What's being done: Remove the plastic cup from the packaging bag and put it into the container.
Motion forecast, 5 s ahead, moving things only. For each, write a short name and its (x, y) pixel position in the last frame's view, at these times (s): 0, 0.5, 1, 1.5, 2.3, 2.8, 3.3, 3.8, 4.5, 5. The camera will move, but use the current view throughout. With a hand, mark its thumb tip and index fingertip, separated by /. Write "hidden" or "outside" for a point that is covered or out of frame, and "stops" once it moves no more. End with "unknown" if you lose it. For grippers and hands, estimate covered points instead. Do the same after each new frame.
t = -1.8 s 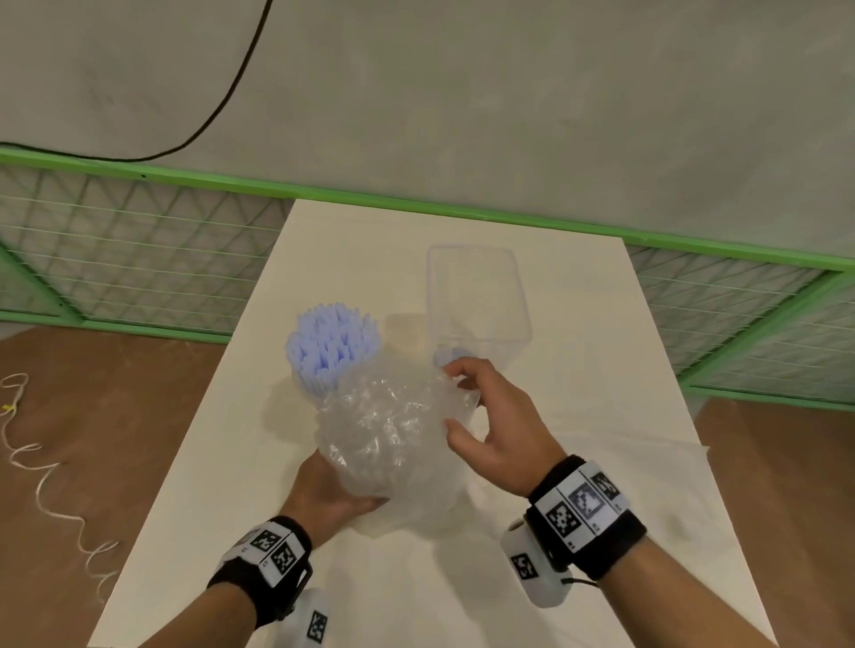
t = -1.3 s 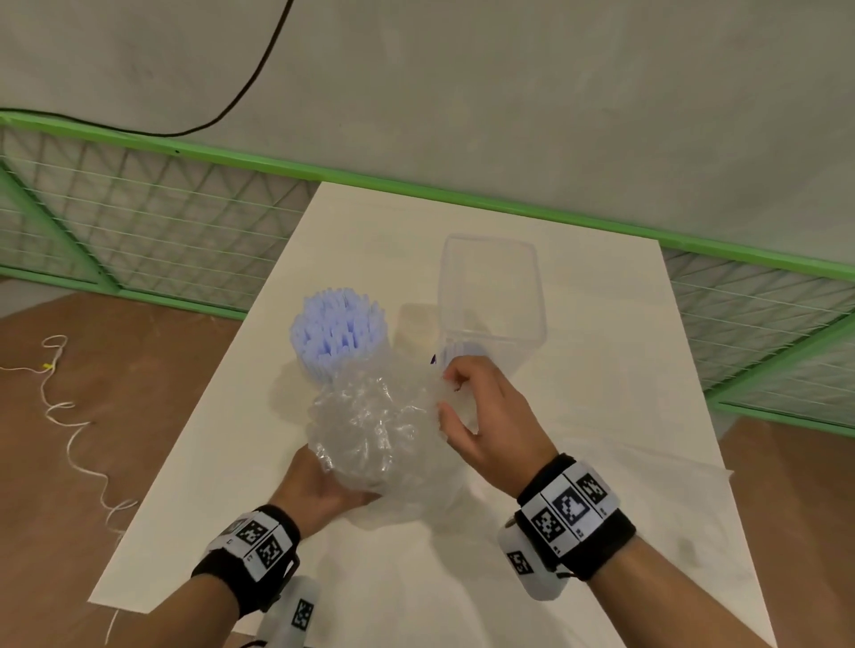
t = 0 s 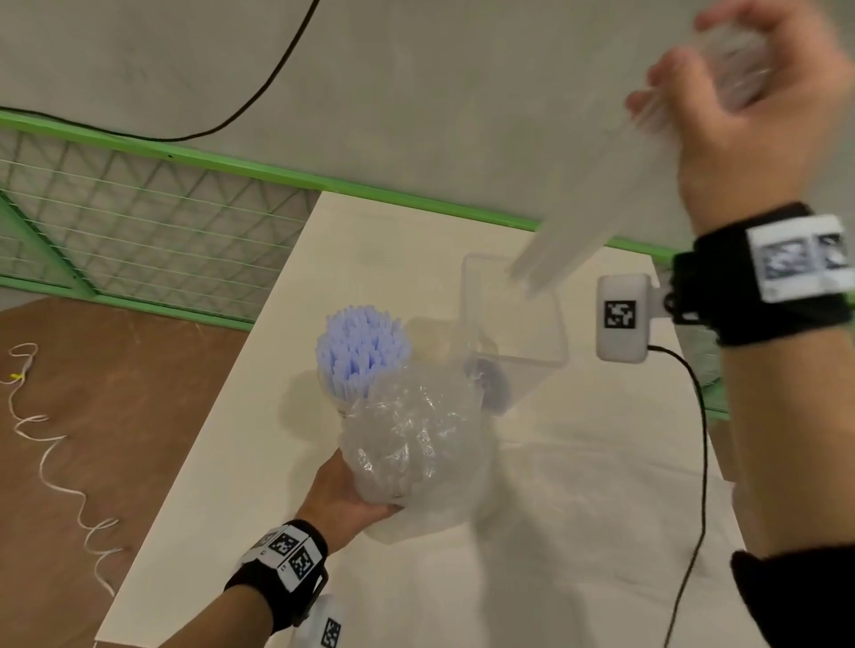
bunch of clear straws: (631, 171) (495, 315) (495, 315) (495, 315) (495, 315) (495, 315) (495, 315) (495, 315) (495, 315) hidden
bunch of clear straws: hidden hidden hidden (471, 421) (466, 417) (468, 410) (469, 399) (474, 384) (468, 391) (488, 362)
left hand: (408, 499)/(386, 472) (406, 498)/(386, 471) (412, 507)/(382, 474) (411, 514)/(392, 457) (409, 512)/(392, 457) (417, 517)/(391, 454) (411, 512)/(388, 469) (412, 512)/(386, 466) (410, 513)/(388, 451) (410, 513)/(386, 465)
right hand: (676, 53)/(696, 38) (516, 255)/(511, 227) (472, 424)/(461, 387) (460, 411)/(458, 395) (454, 385)/(442, 364) (456, 368)/(440, 354) (448, 367)/(427, 352) (465, 325)/(451, 311) (432, 350)/(425, 334) (483, 279)/(481, 270)

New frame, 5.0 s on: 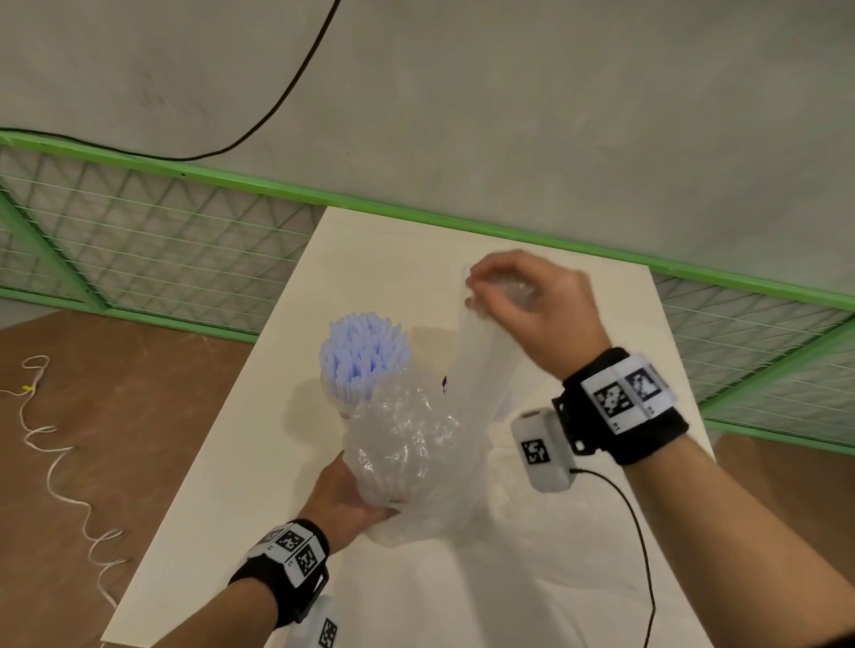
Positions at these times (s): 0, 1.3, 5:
large bundle of clear straws in packaging: (410, 449) (411, 449) (398, 463)
left hand: (411, 515)/(387, 469) (414, 513)/(392, 484) (383, 506)/(366, 495)
right hand: (478, 284)/(476, 276) (524, 388)/(512, 380) (546, 258)/(547, 233)

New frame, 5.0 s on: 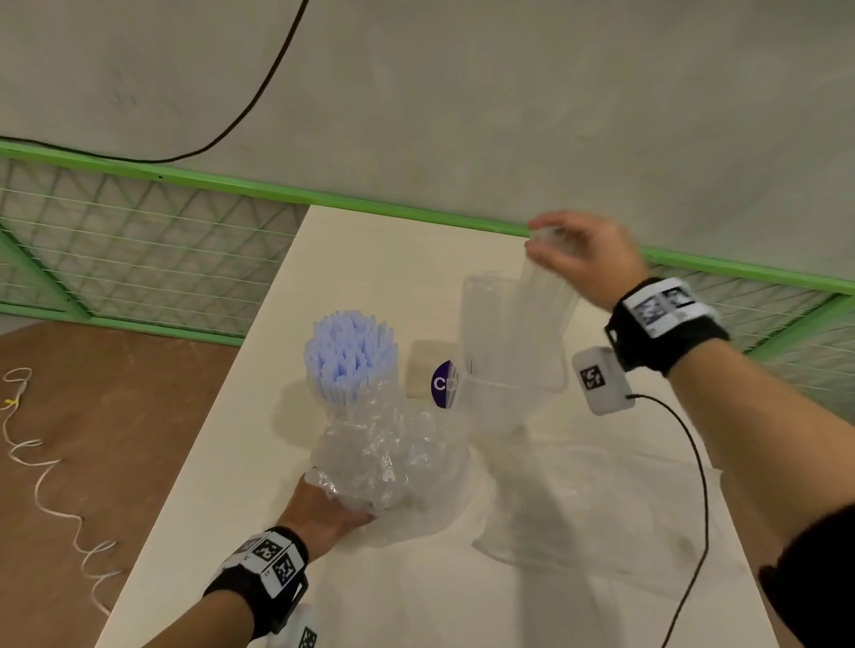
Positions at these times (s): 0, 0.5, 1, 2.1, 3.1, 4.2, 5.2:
bunch of clear straws: hidden hidden hidden hidden (442, 444) (449, 438) (454, 417)
right hand: (529, 249)/(529, 224) (474, 319)/(481, 252) (494, 282)/(483, 260) (478, 292)/(455, 264) (427, 431)/(422, 399) (442, 412)/(441, 408) (452, 369)/(447, 350)

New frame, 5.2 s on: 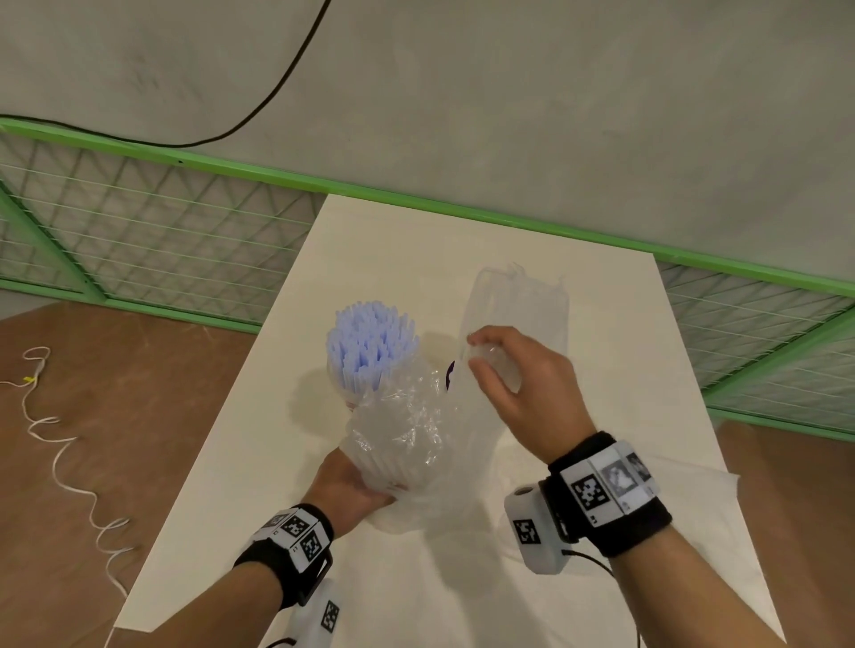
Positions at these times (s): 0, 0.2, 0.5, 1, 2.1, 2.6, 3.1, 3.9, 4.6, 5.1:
bunch of clear straws: (476, 412) (507, 378) (629, 233) hidden hidden hidden hidden hidden hidden hidden
bunch of clear straws: hidden hidden hidden hidden hidden (471, 446) (463, 431) (471, 439) (485, 433) (622, 323)
left hand: (408, 497)/(393, 445) (406, 497)/(393, 444) (406, 495)/(399, 444) (404, 501)/(396, 458) (407, 503)/(400, 457) (417, 526)/(391, 424) (440, 537)/(396, 416) (437, 487)/(387, 411) (436, 478)/(390, 410) (433, 477)/(390, 410)
right hand: (475, 363)/(470, 344) (523, 302)/(524, 284) (711, 116)/(731, 87) (510, 316)/(503, 271) (434, 503)/(489, 367) (441, 456)/(454, 387) (434, 428)/(453, 384) (451, 430)/(454, 394) (465, 418)/(467, 395) (648, 248)/(684, 234)

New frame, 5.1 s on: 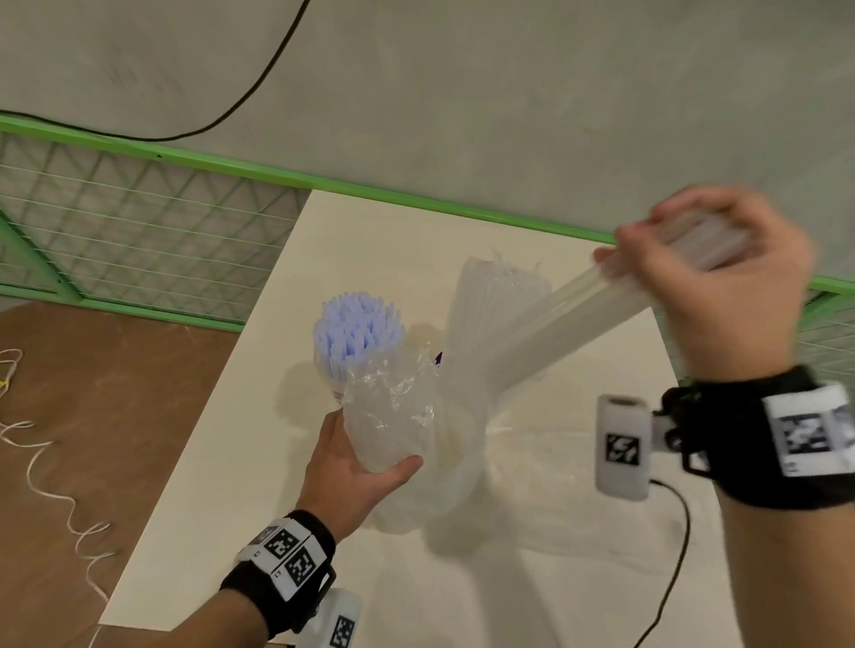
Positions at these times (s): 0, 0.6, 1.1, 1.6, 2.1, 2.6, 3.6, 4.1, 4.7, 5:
large bundle of clear straws in packaging: (393, 414) (395, 413) (392, 412) (395, 418) (392, 429) (399, 436) (394, 427) stops
bunch of clear straws: hidden hidden hidden hidden hidden (442, 399) (446, 404) (436, 398) (491, 370) (546, 312)
left hand: (420, 463)/(377, 399) (423, 459)/(380, 397) (423, 458)/(381, 399) (422, 466)/(381, 407) (419, 482)/(376, 418) (430, 483)/(387, 411) (423, 478)/(381, 411) (423, 475)/(385, 406) (419, 478)/(377, 414) (416, 481)/(373, 418)
right hand: (621, 232)/(654, 218) (504, 295)/(510, 245) (474, 323)/(461, 259) (474, 297)/(458, 253) (422, 404)/(395, 344) (420, 399)/(419, 379) (426, 379)/(412, 353) (414, 379)/(410, 363) (494, 299)/(499, 273) (581, 219)/(594, 195)

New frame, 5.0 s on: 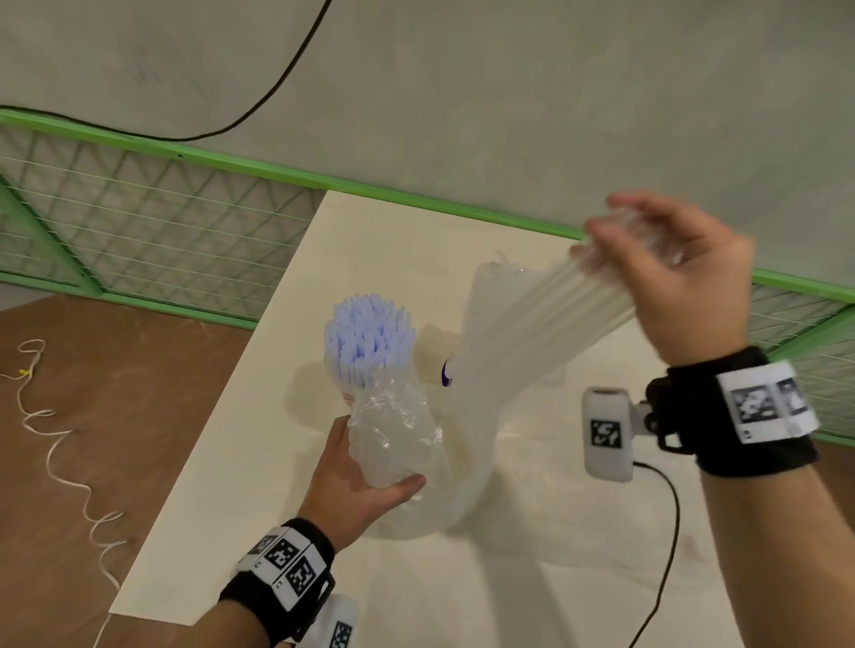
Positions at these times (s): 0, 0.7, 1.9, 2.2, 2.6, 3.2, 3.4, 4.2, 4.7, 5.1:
bunch of clear straws: hidden hidden hidden hidden hidden (434, 409) (436, 410) (454, 412) (484, 384) (631, 242)
left hand: (422, 485)/(381, 420) (422, 482)/(381, 420) (421, 486)/(382, 420) (418, 500)/(386, 437) (421, 499)/(381, 433) (418, 498)/(382, 424) (419, 496)/(384, 424) stops
right hand: (597, 227)/(611, 203) (496, 283)/(473, 265) (482, 345)/(454, 314) (438, 420)/(423, 359) (429, 431)/(403, 375) (418, 420)/(402, 393) (418, 420)/(410, 394) (438, 382)/(434, 374) (478, 325)/(479, 296) (677, 140)/(705, 86)

